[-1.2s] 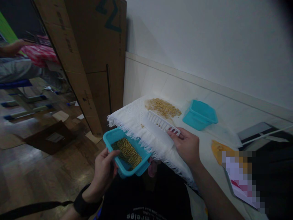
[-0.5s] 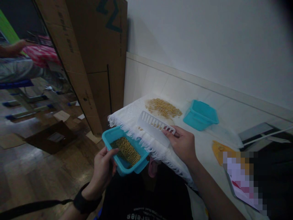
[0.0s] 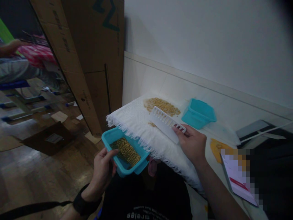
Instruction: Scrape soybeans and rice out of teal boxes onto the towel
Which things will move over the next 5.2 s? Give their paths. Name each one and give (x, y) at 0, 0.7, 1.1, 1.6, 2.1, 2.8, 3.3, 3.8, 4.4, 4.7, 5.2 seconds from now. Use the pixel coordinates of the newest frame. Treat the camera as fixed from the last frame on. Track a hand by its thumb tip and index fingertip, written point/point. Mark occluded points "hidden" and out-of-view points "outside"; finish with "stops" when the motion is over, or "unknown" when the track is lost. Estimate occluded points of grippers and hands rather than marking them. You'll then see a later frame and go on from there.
white slotted plastic scraper: (166, 123) (166, 126) (170, 131) (171, 136) (171, 137) (165, 135) (158, 134) (166, 127) (163, 128) (161, 127) (158, 128)
right hand: (174, 128)/(174, 127) (175, 129)/(174, 129) (181, 136)/(180, 135) (182, 139)/(181, 138) (182, 140)/(180, 140) (176, 138)/(175, 138) (169, 138)/(167, 138) (176, 132)/(175, 130) (172, 130)/(171, 130) (170, 130)/(169, 129) (168, 130)/(167, 130)

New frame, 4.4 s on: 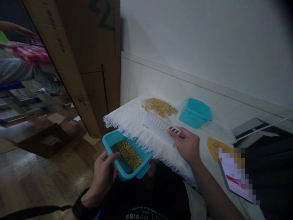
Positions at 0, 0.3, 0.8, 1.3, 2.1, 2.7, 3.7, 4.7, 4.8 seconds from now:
white slotted plastic scraper: (160, 128) (158, 127) (156, 128) (154, 129) (169, 125) (166, 125) (162, 129) (160, 131) (160, 131)
right hand: (169, 130)/(169, 130) (167, 129)/(166, 129) (165, 130)/(164, 129) (163, 132)/(161, 131) (176, 129)/(176, 128) (174, 127)/(174, 126) (172, 131)/(171, 131) (170, 133)/(170, 132) (170, 133)/(170, 132)

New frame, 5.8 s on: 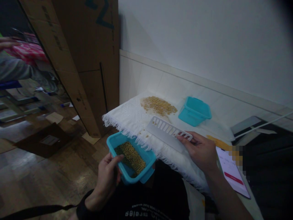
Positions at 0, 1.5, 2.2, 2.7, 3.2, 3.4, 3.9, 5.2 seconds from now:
white slotted plastic scraper: (167, 133) (160, 135) (165, 134) (171, 135) (178, 125) (174, 123) (169, 122) (167, 126)
right hand: (178, 136)/(178, 135) (171, 136)/(170, 136) (176, 137)/(176, 135) (182, 136)/(182, 133) (187, 127)/(189, 125) (181, 124)/(182, 122) (177, 122)/(178, 122) (177, 126)/(178, 125)

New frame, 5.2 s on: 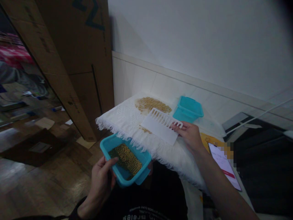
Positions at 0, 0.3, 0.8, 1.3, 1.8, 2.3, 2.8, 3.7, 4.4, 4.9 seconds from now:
white slotted plastic scraper: (161, 126) (160, 125) (155, 123) (153, 122) (166, 126) (170, 138) (171, 140) (164, 141) (173, 141) (169, 139)
left hand: (118, 157)/(114, 165) (118, 157)/(114, 165) (119, 156)/(115, 163) (118, 157)/(114, 163) (119, 157)/(115, 165) (123, 159)/(119, 165) (123, 159)/(119, 163) (122, 159)/(119, 163) (123, 159)/(119, 166) (122, 159)/(119, 165)
right hand: (171, 126)/(171, 125) (170, 125)/(171, 124) (165, 123)/(166, 122) (161, 122)/(162, 121) (175, 126)/(175, 124) (181, 140)/(181, 140) (183, 143)/(181, 143) (175, 145)/(173, 145) (183, 143)/(184, 141) (178, 141)/(178, 140)

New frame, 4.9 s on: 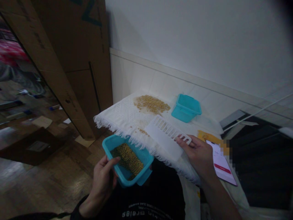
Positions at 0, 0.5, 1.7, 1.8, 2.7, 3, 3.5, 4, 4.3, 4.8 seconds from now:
white slotted plastic scraper: (167, 136) (166, 137) (167, 139) (166, 139) (165, 134) (166, 135) (162, 134) (156, 132) (155, 134) (163, 131)
right hand: (176, 138)/(176, 136) (176, 140)/(176, 138) (178, 142)/(177, 141) (178, 142)/(177, 140) (175, 139)/(175, 137) (176, 139)/(176, 137) (171, 138)/(171, 137) (165, 135)/(164, 136) (165, 136)/(164, 136) (171, 133)/(171, 131)

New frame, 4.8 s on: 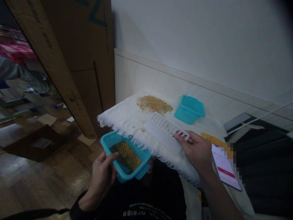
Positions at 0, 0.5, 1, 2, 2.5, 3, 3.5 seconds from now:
white slotted plastic scraper: (166, 132) (164, 134) (159, 131) (156, 134) (155, 134) (151, 133) (156, 114)
right hand: (175, 134)/(175, 133) (172, 136)/(172, 135) (168, 135)/(168, 135) (166, 138)/(165, 137) (165, 138)/(164, 137) (161, 135)/(160, 135) (162, 116)/(163, 116)

